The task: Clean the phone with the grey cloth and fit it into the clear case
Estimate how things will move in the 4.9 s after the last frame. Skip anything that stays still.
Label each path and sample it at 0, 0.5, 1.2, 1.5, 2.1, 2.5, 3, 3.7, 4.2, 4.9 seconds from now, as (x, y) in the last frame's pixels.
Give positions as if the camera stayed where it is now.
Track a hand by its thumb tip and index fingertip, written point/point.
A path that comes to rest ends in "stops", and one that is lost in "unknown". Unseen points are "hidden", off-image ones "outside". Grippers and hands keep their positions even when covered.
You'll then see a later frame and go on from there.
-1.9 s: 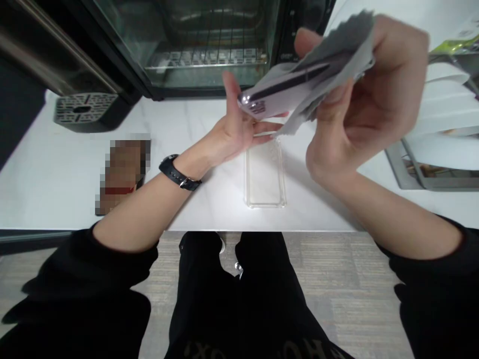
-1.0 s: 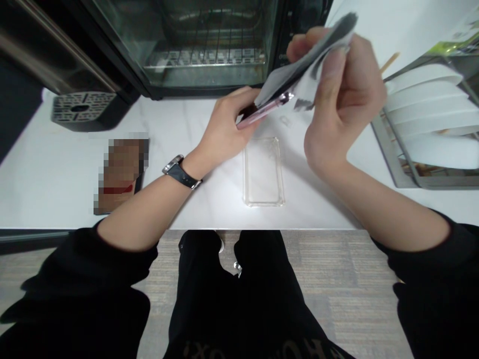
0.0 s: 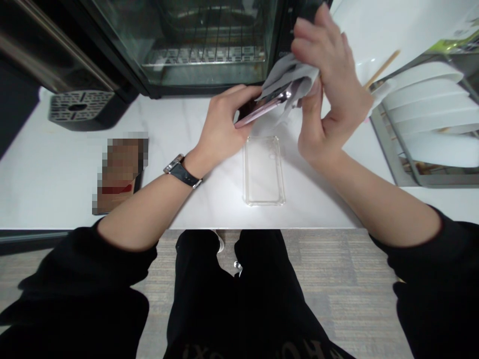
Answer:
pink smartphone with black screen: (265, 104) (261, 107) (265, 107) (262, 106) (263, 111) (268, 108) (262, 111) (263, 115) (261, 113) (264, 97)
grey cleaning cloth: (290, 82) (275, 96) (290, 85) (286, 90) (280, 104) (293, 90) (275, 104) (291, 95) (273, 107) (288, 81)
left hand: (264, 114)/(267, 116) (264, 119)/(257, 126) (264, 112)/(259, 123) (262, 116)/(247, 128) (276, 118)/(251, 131) (274, 117)/(249, 132) (270, 116)/(259, 127) (274, 121)/(254, 132) (266, 117)/(259, 126) (263, 111)/(254, 121)
right hand: (316, 93)/(288, 44) (298, 110)/(273, 58) (322, 97)/(292, 44) (311, 100)/(280, 52) (307, 111)/(278, 73) (317, 87)/(290, 50) (303, 107)/(268, 67) (318, 101)/(286, 55) (300, 114)/(274, 77) (318, 75)/(276, 37)

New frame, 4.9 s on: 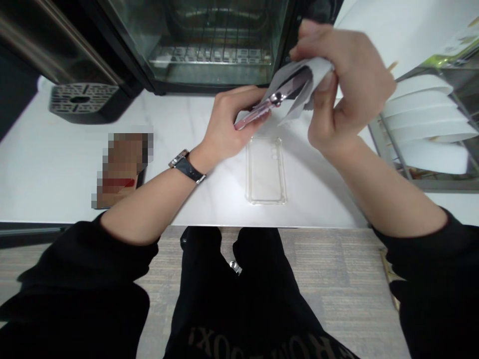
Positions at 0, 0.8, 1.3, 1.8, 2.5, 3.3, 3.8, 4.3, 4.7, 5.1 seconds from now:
pink smartphone with black screen: (272, 98) (274, 95) (270, 104) (275, 100) (270, 113) (269, 117) (273, 116) (268, 118) (269, 120) (271, 125)
grey cleaning cloth: (302, 83) (294, 96) (289, 99) (298, 88) (291, 107) (279, 119) (301, 103) (281, 118) (285, 123) (302, 110)
left hand: (271, 111)/(261, 120) (257, 115)/(263, 119) (262, 117)/(248, 126) (264, 116)/(263, 124) (266, 122)/(250, 127) (264, 129)/(249, 129) (277, 122)/(269, 128) (266, 126)/(254, 131) (262, 131)/(260, 132) (283, 130)/(250, 133)
right hand: (330, 78)/(295, 40) (308, 93)/(275, 76) (312, 101)/(278, 71) (323, 91)/(292, 50) (315, 112)/(275, 86) (299, 132)/(261, 111) (326, 113)/(289, 84) (302, 129)/(264, 104) (308, 135)/(277, 106) (324, 121)/(278, 93)

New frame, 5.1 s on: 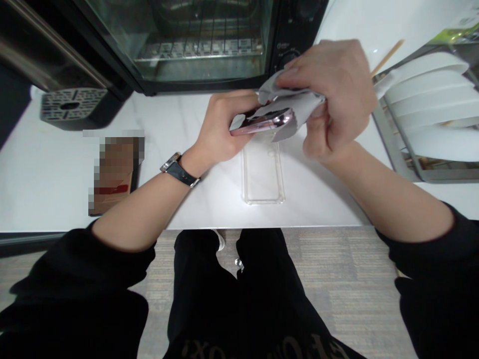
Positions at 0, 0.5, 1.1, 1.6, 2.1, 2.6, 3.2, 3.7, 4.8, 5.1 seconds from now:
pink smartphone with black screen: (262, 122) (260, 118) (267, 122) (262, 123) (258, 117) (231, 95) (255, 111) (232, 102) (238, 104) (228, 92)
grey cleaning cloth: (292, 103) (271, 118) (315, 87) (283, 77) (251, 94) (229, 112) (249, 73) (220, 120) (225, 115) (232, 109)
left hand: (275, 126)/(241, 131) (260, 124)/(249, 129) (266, 85)/(280, 140) (268, 110)/(284, 97) (242, 72)/(288, 78) (191, 62)/(251, 65) (234, 75)/(274, 87) (205, 82)/(250, 78) (214, 91)/(249, 81) (199, 71)/(240, 60)
right hand: (316, 113)/(266, 85) (299, 127)/(245, 103) (344, 86)/(296, 78) (323, 63)/(281, 62) (259, 116)/(232, 81) (242, 149)/(214, 121) (255, 130)/(243, 66) (240, 176)/(208, 130) (238, 172)/(209, 126) (250, 139)/(221, 119)

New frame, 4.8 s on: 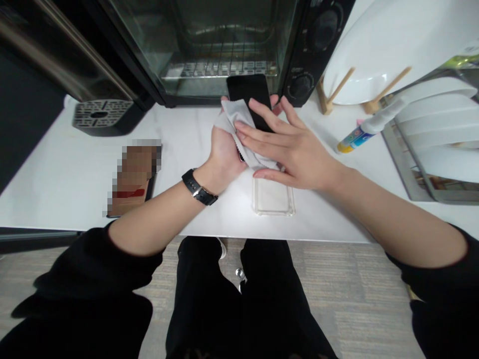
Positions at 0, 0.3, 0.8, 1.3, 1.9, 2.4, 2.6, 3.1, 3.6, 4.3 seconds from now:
pink smartphone with black screen: (252, 119) (244, 108) (268, 128) (250, 113) (265, 124) (250, 118) (246, 116) (261, 119) (258, 123) (261, 120)
grey cleaning cloth: (243, 131) (250, 126) (272, 101) (243, 131) (275, 97) (246, 134) (245, 139) (273, 99) (249, 135) (275, 103)
left hand: (232, 107)/(263, 98) (221, 90)/(256, 81) (250, 102)/(266, 94) (225, 96)/(260, 93) (245, 99)/(264, 90) unknown
right hand: (252, 183)/(227, 140) (265, 153)/(239, 134) (271, 135)/(257, 92) (252, 173)/(229, 145) (273, 134)/(259, 86) (254, 178)/(231, 140) (257, 181)/(232, 145) (273, 140)/(263, 86) (257, 181)/(233, 138) (270, 141)/(257, 90)

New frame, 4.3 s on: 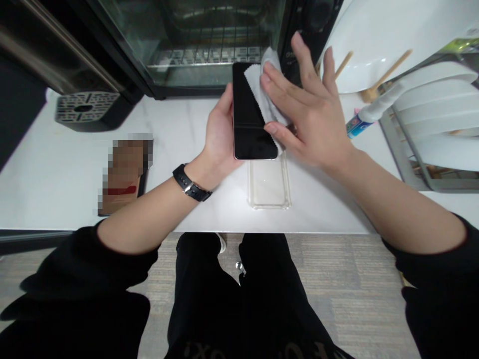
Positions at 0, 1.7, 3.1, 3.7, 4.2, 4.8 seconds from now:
pink smartphone with black screen: (254, 111) (253, 118) (244, 108) (255, 111) (240, 101) (221, 90)
grey cleaning cloth: (267, 91) (244, 115) (239, 126) (266, 94) (239, 120) (323, 175)
left hand: (234, 84)/(255, 71) (237, 98)/(257, 85) (220, 82)/(251, 76) (233, 80)/(266, 80) unknown
right hand: (264, 132)/(248, 76) (244, 170)/(220, 120) (241, 180)/(218, 133) (258, 132)/(248, 79) (236, 170)/(216, 130) (316, 167)/(305, 148)

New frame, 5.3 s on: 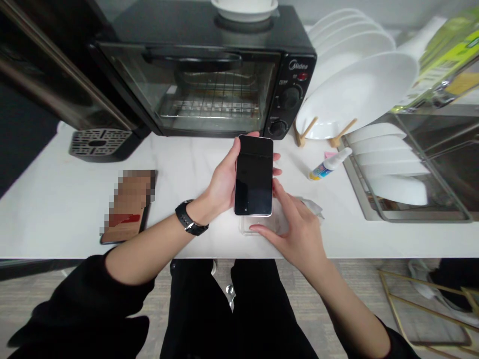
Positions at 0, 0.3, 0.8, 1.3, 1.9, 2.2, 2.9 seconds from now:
pink smartphone with black screen: (254, 176) (257, 184) (262, 204) (254, 206) (259, 204) (260, 204) (257, 199)
left hand: (240, 132)/(262, 132) (251, 143)/(269, 144) (263, 163)/(261, 177) (258, 175)/(256, 177) (260, 180)/(262, 175) (263, 181)/(258, 175) (260, 176)/(259, 173)
right hand: (249, 227)/(273, 177) (254, 224)/(281, 180) (263, 239)/(278, 198) (256, 238)/(267, 204) (265, 235)/(267, 206) (265, 234)/(267, 206) (263, 225)/(263, 203)

